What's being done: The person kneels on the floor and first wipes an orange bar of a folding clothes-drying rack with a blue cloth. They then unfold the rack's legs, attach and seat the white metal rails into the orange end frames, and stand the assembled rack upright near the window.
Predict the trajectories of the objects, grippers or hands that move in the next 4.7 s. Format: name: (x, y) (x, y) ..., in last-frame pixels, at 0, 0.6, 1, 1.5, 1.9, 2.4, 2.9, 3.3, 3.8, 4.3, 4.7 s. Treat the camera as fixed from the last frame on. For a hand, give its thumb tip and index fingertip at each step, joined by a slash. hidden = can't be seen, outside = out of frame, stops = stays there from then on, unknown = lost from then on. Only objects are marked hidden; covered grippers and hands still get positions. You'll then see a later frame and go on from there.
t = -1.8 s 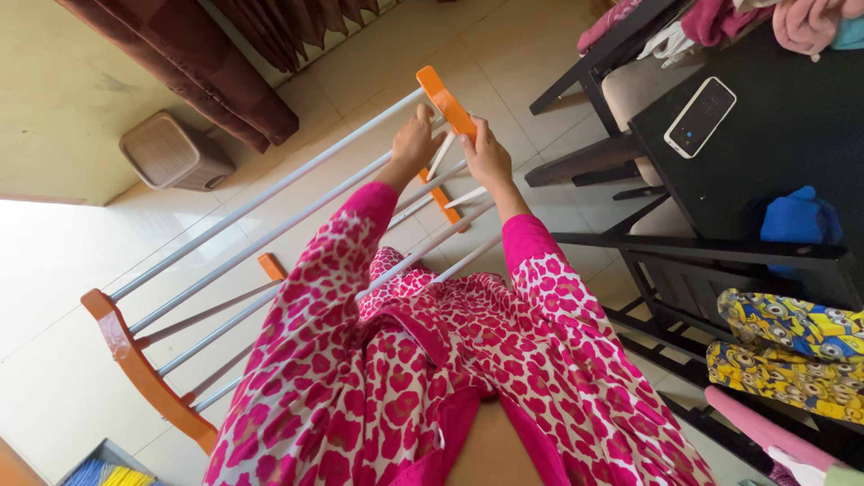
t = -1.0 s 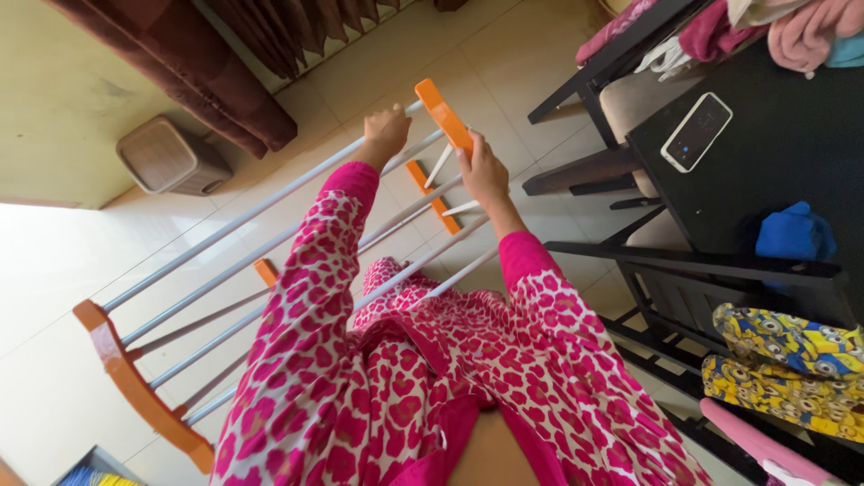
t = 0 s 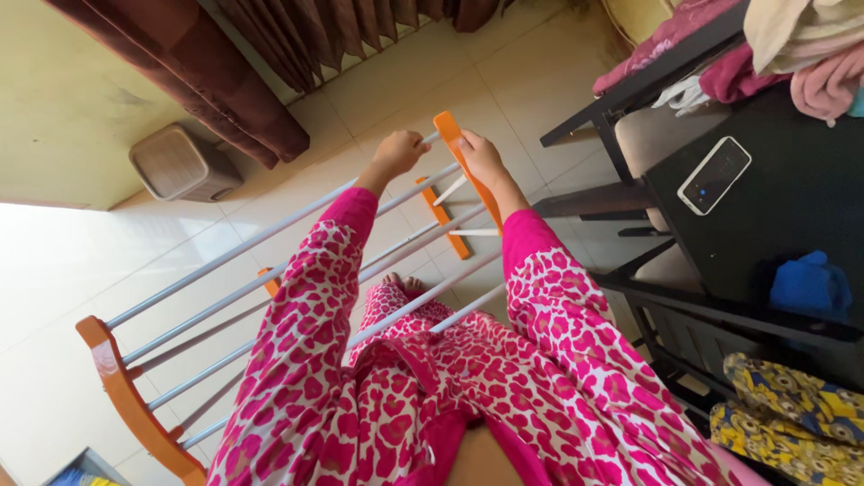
orange and white clothes-drying rack: (316, 300) (333, 304) (333, 296) (330, 295) (312, 327) (304, 330) (298, 339) (306, 334) (297, 338) (287, 351) (316, 336)
left hand: (429, 147)/(421, 154) (488, 254)/(492, 247) (494, 265)/(485, 265) (287, 353)/(283, 332) (160, 459)/(171, 458) (167, 454)/(181, 455) (157, 450)/(182, 438) (161, 450)/(192, 450) (156, 454)/(187, 455) (129, 447)/(132, 437) (145, 409)/(171, 395)
right hand: (463, 143)/(457, 137) (529, 208)/(527, 198) (526, 242)/(535, 225) (330, 335)/(321, 318) (254, 421)/(243, 404) (224, 422)/(238, 405) (210, 420)/(219, 412) (235, 453)/(245, 440) (215, 463)/(234, 448) (197, 432)/(190, 422) (200, 403)/(201, 391)

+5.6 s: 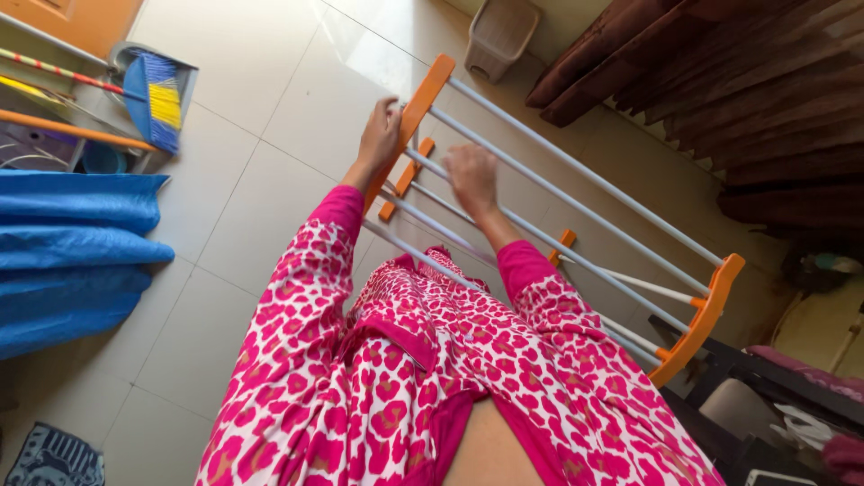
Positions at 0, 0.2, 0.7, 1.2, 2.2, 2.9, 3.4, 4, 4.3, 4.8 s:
orange and white clothes-drying rack: (545, 239) (544, 244) (541, 254) (533, 278) (559, 240) (583, 202) (694, 156) (732, 133) (741, 125) (790, 100)
left hand: (396, 108)/(395, 99) (417, 94)/(415, 99) (418, 100)/(415, 112) (416, 107)/(416, 92) (472, 193)/(484, 181) (475, 110)/(479, 116) (572, 60)/(576, 69) (619, 60)/(619, 56) (633, 51)/(631, 50) (679, 57)/(683, 51)
right hand: (446, 156)/(454, 145) (464, 148)/(479, 141) (463, 149)/(470, 156) (483, 151)/(486, 151) (547, 226)/(565, 210) (629, 265)/(621, 275) (751, 231)/(733, 246) (777, 198)/(764, 206) (785, 195)/(770, 203) (785, 175)/(812, 166)

